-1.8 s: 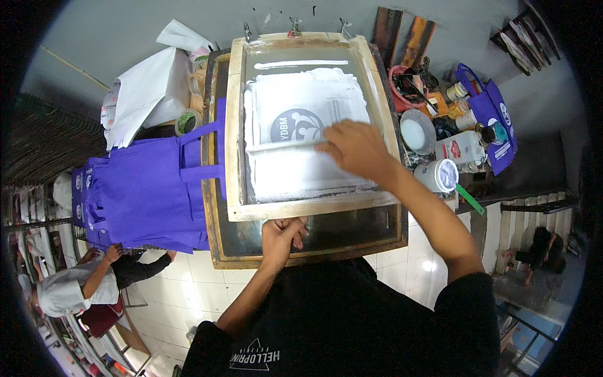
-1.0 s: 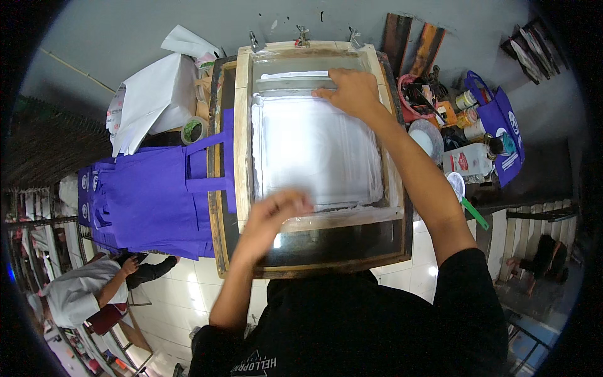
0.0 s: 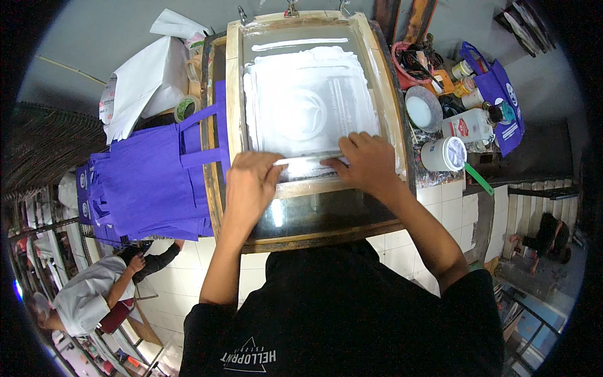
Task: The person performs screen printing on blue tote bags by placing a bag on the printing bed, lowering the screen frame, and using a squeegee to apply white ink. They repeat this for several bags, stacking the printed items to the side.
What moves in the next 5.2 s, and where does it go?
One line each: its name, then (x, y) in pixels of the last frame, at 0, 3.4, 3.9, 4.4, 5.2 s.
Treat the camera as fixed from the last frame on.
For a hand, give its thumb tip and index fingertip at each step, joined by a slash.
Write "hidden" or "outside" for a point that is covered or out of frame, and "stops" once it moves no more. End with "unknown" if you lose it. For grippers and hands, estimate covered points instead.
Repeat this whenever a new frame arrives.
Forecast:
metal squeegee: (307, 161) hidden hidden hidden (299, 30)
wooden screen printing frame: (309, 104) outside outside outside (308, 103)
blue tote bag: (155, 184) (273, 148) (289, 124) (286, 123) (223, 130)
left hand: (281, 166)/(277, 159) (348, 131)/(337, 100) (365, 109)/(351, 76) (367, 107)/(347, 72) (292, 202)/(301, 196)

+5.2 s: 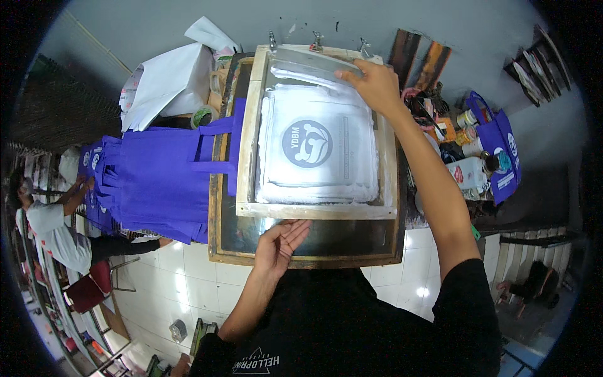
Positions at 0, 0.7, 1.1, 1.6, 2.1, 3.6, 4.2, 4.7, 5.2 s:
metal squeegee: (320, 66) (291, 103) (273, 149) (313, 144) (314, 72) (384, 153) (363, 108) (325, 101) (319, 185)
left hand: (287, 224)/(296, 220) (258, 234)/(260, 242) (257, 234)/(258, 241) (255, 236)/(256, 246) (251, 236)/(261, 242) (259, 235)/(267, 239) (256, 230)/(264, 236) (249, 225)/(259, 232) (246, 222)/(256, 228)
right hand: (336, 75)/(353, 69) (302, 101)/(311, 85) (285, 142)/(286, 121) (328, 134)/(331, 129) (326, 73)/(334, 66) (378, 151)/(394, 162) (367, 113)/(372, 114) (338, 110)/(348, 107) (346, 189)/(351, 184)

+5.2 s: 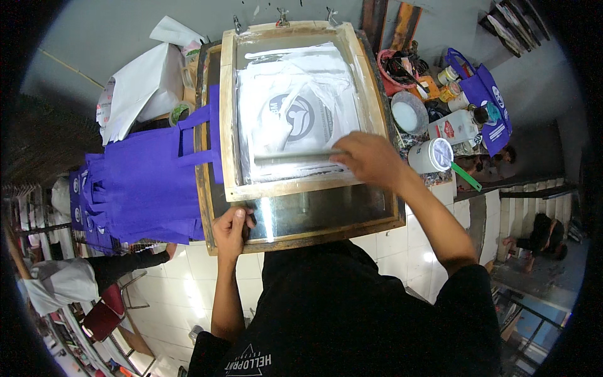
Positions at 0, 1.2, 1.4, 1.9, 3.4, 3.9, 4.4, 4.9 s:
metal squeegee: (307, 156) (288, 47) (288, 58) (294, 55) (302, 173) (309, 139) outside hidden
wooden screen printing frame: (301, 108) (301, 108) (301, 108) (301, 108) (301, 108) (303, 95) (290, 40) outside
blue tote bag: (215, 134) (215, 134) (215, 134) (215, 134) (215, 134) (254, 108) (295, 85) (287, 109)
left hand: (240, 208)/(251, 213) (216, 171)/(223, 173) (251, 71)/(245, 62) (266, 60)/(262, 52) (270, 182)/(266, 169) (254, 184)/(166, 167) (264, 127)/(255, 116) (249, 170)/(243, 157)
right hand: (335, 155)/(339, 150) (311, 55)/(315, 47) (311, 60)/(315, 52) (320, 60)/(331, 55) (330, 174)/(341, 164) (356, 143)/(367, 128) outside outside

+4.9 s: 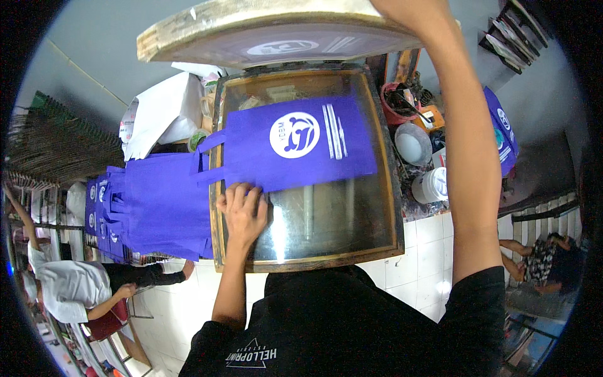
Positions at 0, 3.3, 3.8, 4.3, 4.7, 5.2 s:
metal squeegee: hidden hidden (291, 20) (310, 189) (304, 176) (295, 87)
wooden screen printing frame: (287, 36) hidden (296, 55) (309, 143) stops
blue tote bag: (168, 205) (288, 159) (230, 162) stops
left hand: (260, 197)/(255, 184) (359, 146)/(344, 115) (315, 110)/(312, 93) (296, 222)/(300, 230) (296, 225)/(298, 238) (285, 229)/(299, 225)

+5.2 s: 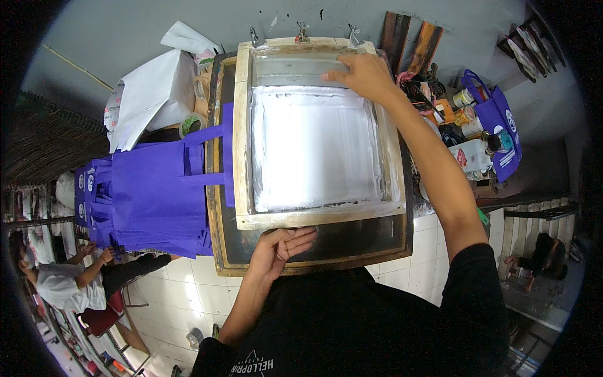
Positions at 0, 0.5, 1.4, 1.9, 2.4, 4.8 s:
metal squeegee: (303, 71) (303, 85) (314, 192) (316, 202) (341, 35) hidden
wooden screen printing frame: (315, 134) (314, 135) (314, 135) (319, 134) (311, 94) hidden
blue tote bag: (228, 156) (228, 156) (228, 156) (228, 156) (305, 147) hidden
blue tote bag: (156, 196) (156, 196) (156, 196) (156, 196) (156, 196) (282, 176)
left hand: (291, 231)/(305, 225) (282, 98)/(275, 75) (288, 194)/(283, 186) (272, 227)/(235, 194) (260, 183)/(261, 170) (353, 163)/(344, 133)
right hand: (322, 78)/(343, 69) (317, 96)/(336, 85) (329, 193)/(354, 185) (349, 204)/(359, 195) (395, 60)/(432, 62) unknown

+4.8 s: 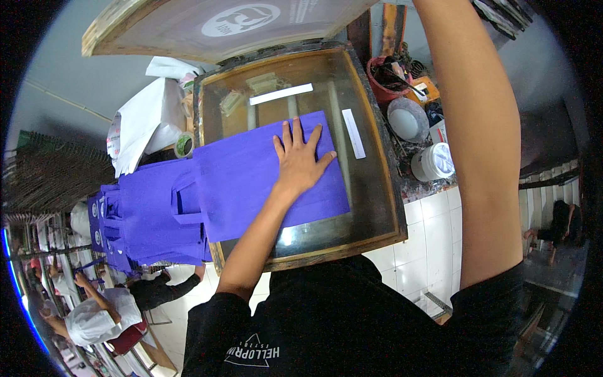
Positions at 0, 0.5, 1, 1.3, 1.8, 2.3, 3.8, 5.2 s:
metal squeegee: hidden hidden hidden (224, 19) (293, 185) (280, 129) (286, 161) (245, 35)
wooden screen printing frame: hidden hidden (239, 23) (255, 55) (289, 134) (289, 135) (286, 133) (253, 97)
blue tote bag: (269, 177) (279, 153) (278, 151) (209, 162) (209, 162) (209, 162) (209, 162) (286, 155)
left hand: (332, 155)/(319, 128) (344, 129)/(329, 100) (347, 126)/(328, 97) (295, 106)/(289, 86) (292, 218)/(298, 227) (293, 222)/(296, 234) (263, 168)/(258, 162) (246, 195)/(239, 182)

